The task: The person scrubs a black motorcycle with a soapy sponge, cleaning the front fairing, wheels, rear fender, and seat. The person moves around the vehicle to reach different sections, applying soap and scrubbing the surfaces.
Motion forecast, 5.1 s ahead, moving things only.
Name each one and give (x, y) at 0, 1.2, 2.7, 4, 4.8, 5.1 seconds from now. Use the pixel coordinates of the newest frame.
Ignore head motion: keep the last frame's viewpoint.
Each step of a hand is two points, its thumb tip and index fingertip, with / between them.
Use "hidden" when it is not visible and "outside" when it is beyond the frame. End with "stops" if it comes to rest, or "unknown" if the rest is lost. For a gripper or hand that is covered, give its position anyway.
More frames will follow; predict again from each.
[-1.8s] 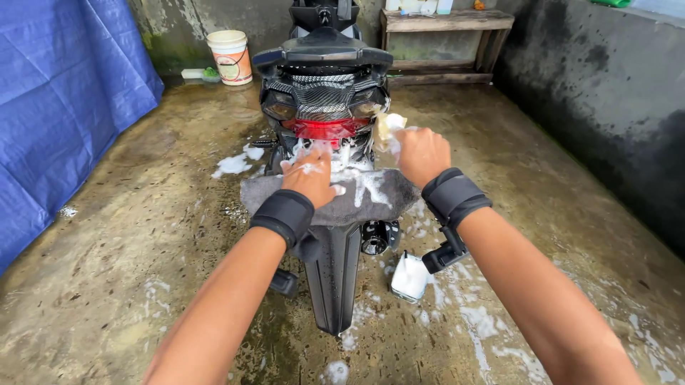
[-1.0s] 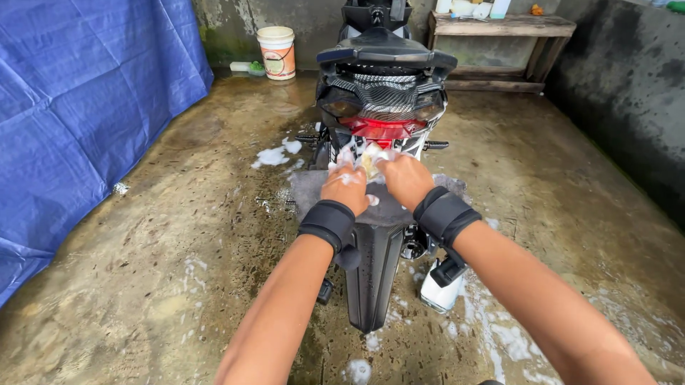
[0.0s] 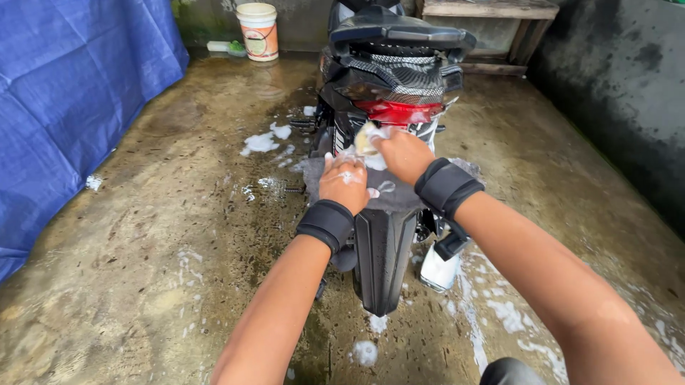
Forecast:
yellow soapy sponge: (367, 139) (356, 264) (392, 230) (424, 219) (389, 312) (404, 230)
left hand: (375, 194)/(360, 162) (338, 202)/(361, 179) (362, 230)/(368, 199) (370, 269)/(372, 246) (376, 269)/(373, 247) (369, 265)/(355, 240)
right hand: (385, 152)/(376, 144) (369, 273)/(367, 262) (404, 241)/(403, 229) (429, 230)/(432, 211) (402, 314)/(396, 308) (413, 244)/(408, 235)

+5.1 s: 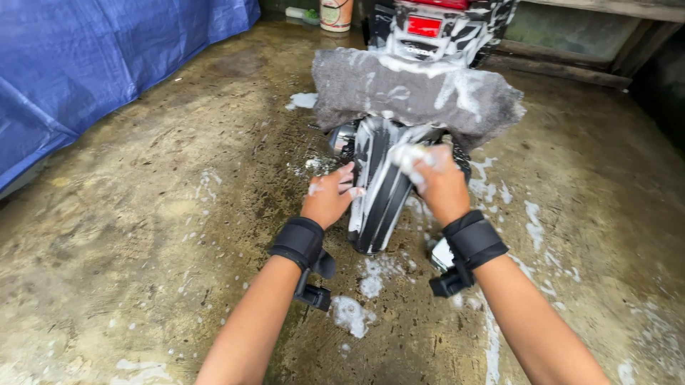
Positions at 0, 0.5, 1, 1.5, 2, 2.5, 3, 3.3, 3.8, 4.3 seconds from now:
yellow soapy sponge: (407, 158) (347, 235) (352, 140) (341, 240) (409, 158) (443, 152) (398, 205) (381, 251) (451, 288) (427, 291)
left hand: (358, 192)/(350, 163) (332, 203)/(336, 185) (322, 199)/(327, 182) (333, 194)/(328, 176) (366, 197)/(356, 163) (362, 198)/(355, 166) (364, 197)/(357, 166) (378, 199)/(379, 163) (387, 202)/(383, 163) (387, 204)/(383, 163)
right hand: (414, 178)/(410, 165) (358, 247)/(352, 238) (360, 152)/(358, 146) (347, 249)/(341, 239) (418, 180)/(416, 169) (446, 165)/(454, 149) (405, 223)/(405, 212) (397, 265)/(387, 256) (463, 298)/(451, 280) (438, 296)/(429, 282)

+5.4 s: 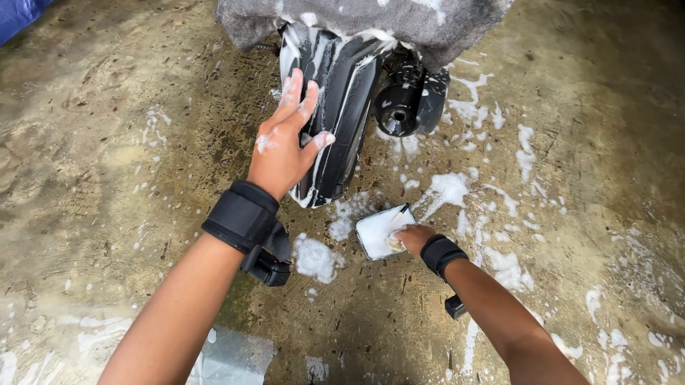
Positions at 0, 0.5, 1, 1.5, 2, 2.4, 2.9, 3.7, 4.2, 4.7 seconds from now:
yellow soapy sponge: (396, 241) (396, 233) (401, 235) (377, 117) (311, 183) (291, 66) (316, 213) (399, 244) (365, 290) (243, 317)
small rectangular soap tub: (385, 232) (388, 236) (388, 236) (388, 236) (388, 236) (388, 236) (388, 236) (387, 241) (353, 283) (218, 310)
left hand: (327, 139)/(314, 86) (326, 140)/(313, 86) (330, 139)/(316, 85) (324, 138)/(318, 87) (269, 166)/(265, 150) (265, 190)/(262, 180) (290, 226)/(285, 223) (363, 251)/(351, 247) (322, 293)/(312, 286) (167, 332)/(162, 329)
right hand: (407, 240)/(397, 237) (396, 235)/(393, 235) (412, 242)/(411, 226) (395, 126)/(375, 85) (334, 193)/(321, 190) (315, 90)/(310, 86) (344, 219)/(317, 209) (421, 239)/(423, 231) (390, 284)/(389, 281) (273, 302)/(269, 286)

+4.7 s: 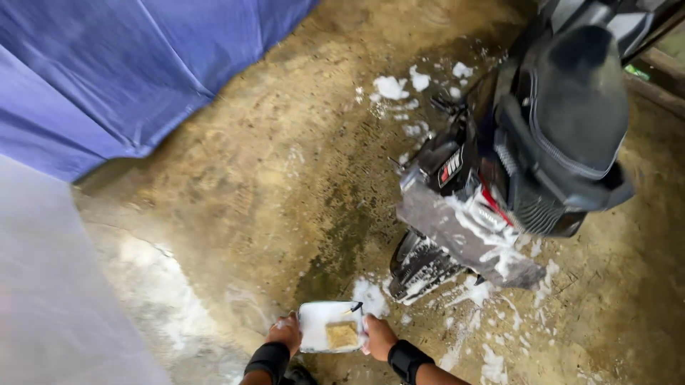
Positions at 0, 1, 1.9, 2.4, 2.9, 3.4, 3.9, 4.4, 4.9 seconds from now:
yellow soapy sponge: (341, 335) (359, 53) (368, 81) (339, 180) (343, 199) (344, 198) (346, 185) (424, 147) (484, 135)
small rectangular soap tub: (331, 326) (349, 37) (373, 76) (344, 177) (348, 197) (348, 192) (350, 190) (352, 178) (352, 178)
left hand: (299, 322)/(293, 317) (309, 40)/(302, 31) (365, 53)/(371, 53) (347, 158)/(352, 159) (352, 178)/(355, 178) (350, 177)/(355, 182) (351, 175)/(353, 179) (411, 127)/(418, 132) (476, 84)/(498, 70)
right hand: (362, 337)/(361, 328) (380, 54)/(393, 54) (370, 95)/(375, 101) (339, 190)/(340, 197) (339, 205)/(343, 215) (342, 198)/(345, 199) (338, 184)/(351, 187) (409, 147)/(426, 141) (481, 122)/(486, 140)

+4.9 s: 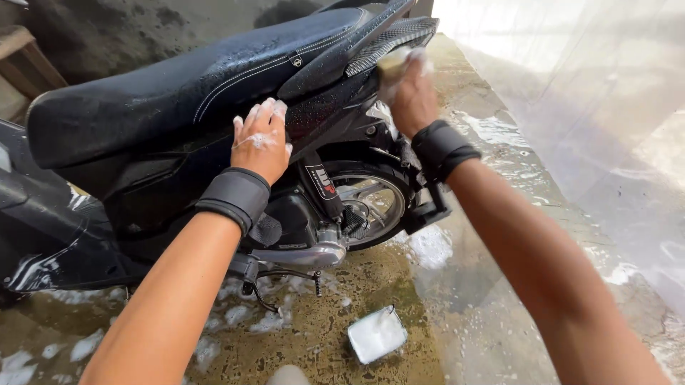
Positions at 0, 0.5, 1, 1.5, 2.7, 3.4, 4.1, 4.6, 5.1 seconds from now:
yellow soapy sponge: (394, 75) (341, 130) (376, 122) (318, 142) (391, 107) (371, 158) (428, 208) (437, 157) (436, 171)
left hand: (288, 142)/(281, 102) (282, 145)/(278, 104) (266, 134)/(281, 105) (248, 137)/(262, 122) (247, 141)/(255, 116) (249, 147)/(252, 122) (295, 145)/(293, 115) (439, 159)/(420, 129) (426, 152)/(420, 129)
right hand: (410, 57)/(400, 69) (338, 142)/(352, 124) (378, 129)/(388, 116) (318, 145)/(327, 133) (390, 112)/(399, 97) (375, 163)/(381, 148) (436, 212)/(432, 198) (436, 157)/(432, 137) (436, 173)/(437, 163)

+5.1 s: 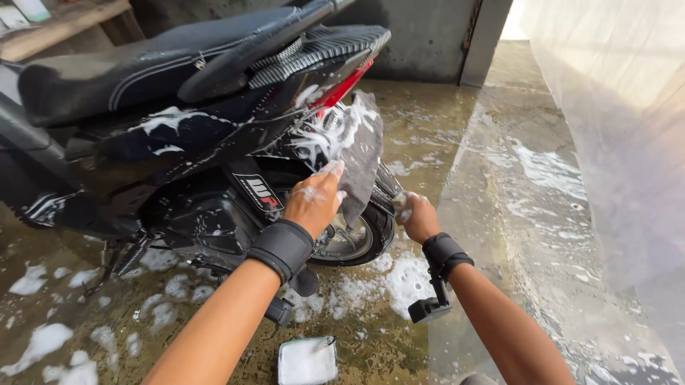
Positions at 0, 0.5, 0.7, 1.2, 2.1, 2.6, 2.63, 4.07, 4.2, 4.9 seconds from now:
yellow soapy sponge: (401, 209) (382, 62) (361, 76) (314, 79) (314, 359) (320, 360) (316, 357) (333, 62) (341, 61) (340, 44)
small rectangular soap tub: (307, 361) (307, 361) (307, 361) (307, 361) (310, 358) (303, 355) (301, 354) (289, 212) stops
left hand: (342, 191)/(340, 162) (288, 177)/(271, 129) (269, 167)/(251, 115) (251, 203)/(237, 156) (271, 366)/(279, 358) (266, 371)/(277, 357) (263, 368)/(275, 354) (303, 37)/(298, 13) (304, 42)/(297, 18) (299, 37)/(302, 34)
right hand: (399, 211)/(406, 199) (368, 79)/(398, 42) (359, 69)/(367, 71) (312, 90)/(327, 65) (316, 368)/(314, 352) (329, 356)/(331, 352) (326, 355)/(328, 350) (359, 62)/(349, 63) (370, 58)/(359, 58) (374, 42)/(368, 39)

